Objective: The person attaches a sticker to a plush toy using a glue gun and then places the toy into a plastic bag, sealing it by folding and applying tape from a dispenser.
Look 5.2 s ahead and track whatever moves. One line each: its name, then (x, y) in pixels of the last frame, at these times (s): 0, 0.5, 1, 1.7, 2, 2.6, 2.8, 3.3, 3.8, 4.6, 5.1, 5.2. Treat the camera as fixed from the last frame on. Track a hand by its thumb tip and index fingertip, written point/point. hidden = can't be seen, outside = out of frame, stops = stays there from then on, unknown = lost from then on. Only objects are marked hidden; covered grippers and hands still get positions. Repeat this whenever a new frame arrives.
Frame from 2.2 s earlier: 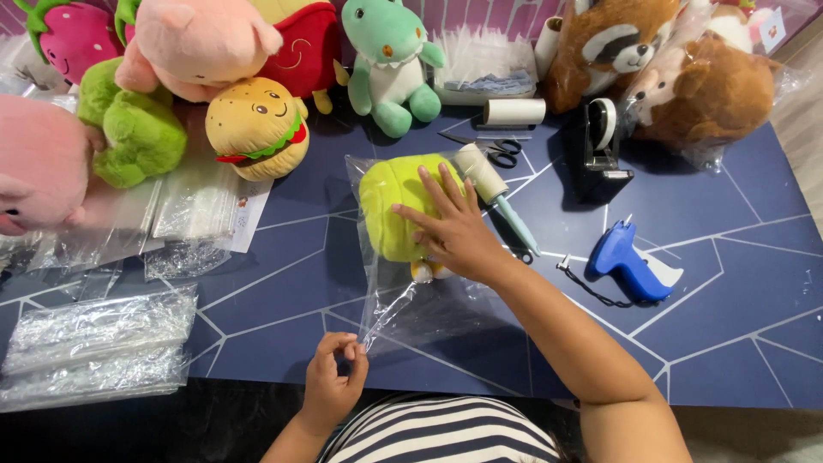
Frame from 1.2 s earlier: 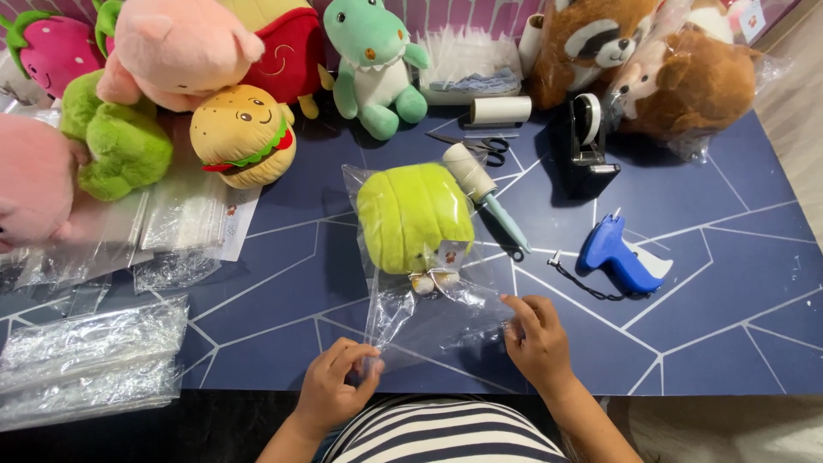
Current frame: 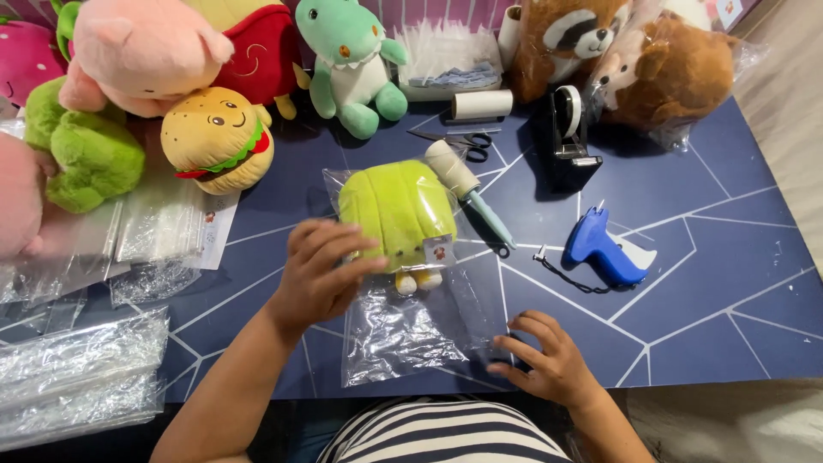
lime green plush toy in clear plastic bag: (399, 229) (398, 231) (398, 234) (403, 239) (408, 243) stops
left hand: (366, 269)/(383, 259) (380, 370)/(368, 357) (368, 373)/(363, 360) (349, 346)/(358, 348) (343, 339)/(346, 340) (353, 378)/(365, 356) (351, 355)/(362, 346) (353, 361)/(363, 344) (358, 369)/(358, 351) (355, 363)/(354, 363) (350, 364)/(356, 357) (350, 357)/(357, 353)
right hand: (489, 367)/(499, 340) (479, 345)/(480, 340) (490, 338)/(484, 333) (501, 332)/(494, 321) (512, 313)/(495, 316) (517, 321)/(501, 335) (534, 319)/(506, 332) (512, 328)/(490, 323) (493, 344)/(490, 330) (496, 342)/(502, 336) (499, 341)/(505, 335) (502, 336)/(505, 335)

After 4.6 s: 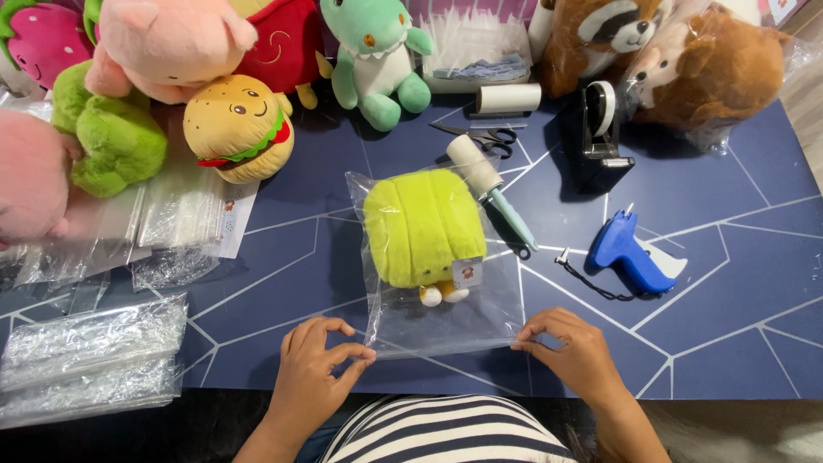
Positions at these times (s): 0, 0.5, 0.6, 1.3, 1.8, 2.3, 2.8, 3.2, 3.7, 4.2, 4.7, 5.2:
small piece of clear tape: hidden hidden hidden hidden hidden hidden hidden hidden hidden hidden (606, 136) (615, 169)
left hand: (370, 360)/(369, 360) (365, 361)/(371, 354) (365, 354)/(372, 350) (384, 357)/(372, 358) (375, 347)/(375, 336) (371, 326)/(365, 337) (366, 319)/(360, 333) (372, 303)/(396, 301) (435, 305)/(434, 301) (440, 297)/(437, 301) stops
right hand: (514, 346)/(521, 341) (517, 346)/(525, 340) (521, 341)/(524, 340) (510, 346)/(510, 329) (511, 329)/(509, 328) (511, 315)/(515, 316) (501, 306)/(507, 317) (498, 296)/(507, 307) (503, 297)/(524, 281) (690, 167)/(668, 173) (611, 124)/(609, 141) (621, 174)/(614, 191)

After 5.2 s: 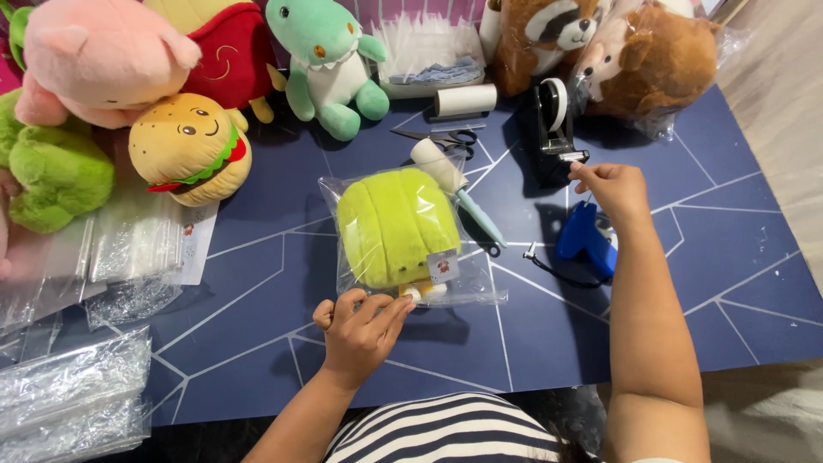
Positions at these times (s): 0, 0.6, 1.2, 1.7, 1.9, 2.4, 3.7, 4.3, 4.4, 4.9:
small piece of clear tape: (570, 161) (593, 171) (421, 335) (410, 300) (408, 296) hidden hidden hidden hidden hidden
left hand: (408, 300)/(404, 304) (408, 297)/(404, 301) (404, 300)/(402, 295) (404, 305)/(400, 300) (403, 306)/(398, 299) (423, 283)/(388, 239) (438, 308)/(385, 247) (338, 326)/(331, 313) (333, 323)/(331, 313) (350, 329)/(345, 319)
right hand: (575, 165)/(571, 181) (599, 172)/(600, 179) (421, 343)/(423, 341) (410, 298)/(410, 296) (409, 291)/(407, 287) (406, 281)/(412, 277) (414, 283)/(453, 224) (487, 296)/(491, 283) (492, 290)/(493, 284) (495, 294)/(498, 287)

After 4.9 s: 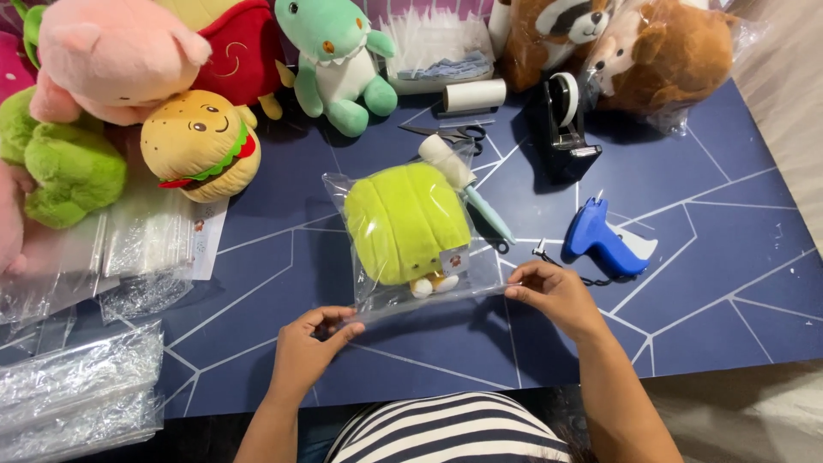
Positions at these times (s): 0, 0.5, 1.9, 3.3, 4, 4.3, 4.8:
lime green plush toy in clear plastic bag: (409, 231) (410, 240) (703, 114) (682, 120) (680, 112) (678, 109) (669, 116)
left hand: (360, 326)/(355, 315) (296, 246)/(318, 236) (655, 134)/(645, 85) (352, 232)/(355, 216) (337, 238)/(339, 222) (338, 237)/(339, 222) (326, 237)/(330, 223)
right hand: (506, 292)/(509, 285) (521, 212)/(485, 209) (728, 149)/(771, 98) (752, 110)/(804, 103) (736, 81)/(800, 86) (688, 105)/(791, 54) (635, 119)/(688, 66)

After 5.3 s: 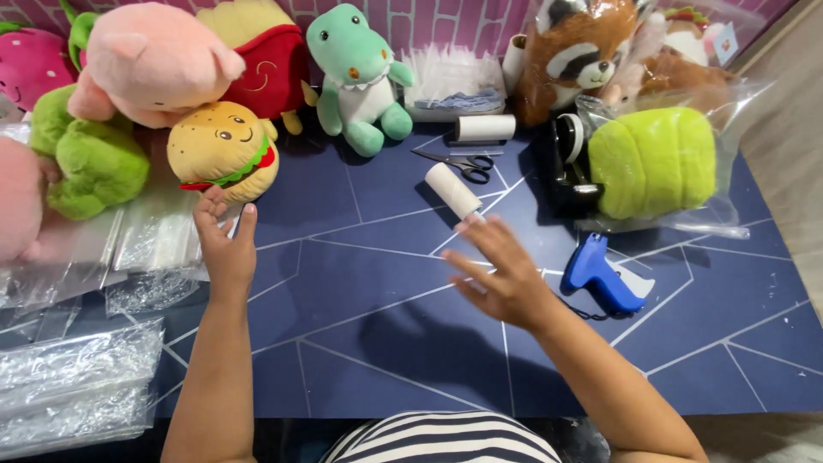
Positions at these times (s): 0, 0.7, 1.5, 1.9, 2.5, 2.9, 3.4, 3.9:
light pink sitting pig plush: (157, 67) (157, 67) (157, 67) (179, 66) (127, 27) (271, 124) (401, 240) (412, 269)
left hand: (255, 208)/(216, 191) (247, 192)/(180, 187) (222, 71)/outside (117, 68)/(100, 17) (42, 21)/outside (131, 96)/(156, 120) (349, 228)/(329, 195) (311, 204)/(216, 163)
right hand: (445, 279)/(440, 257) (391, 315)/(383, 295) (400, 311)/(386, 290) (401, 310)/(386, 287) (402, 311)/(387, 289) (411, 298)/(457, 232) (466, 335)/(439, 235) (438, 311)/(438, 256)

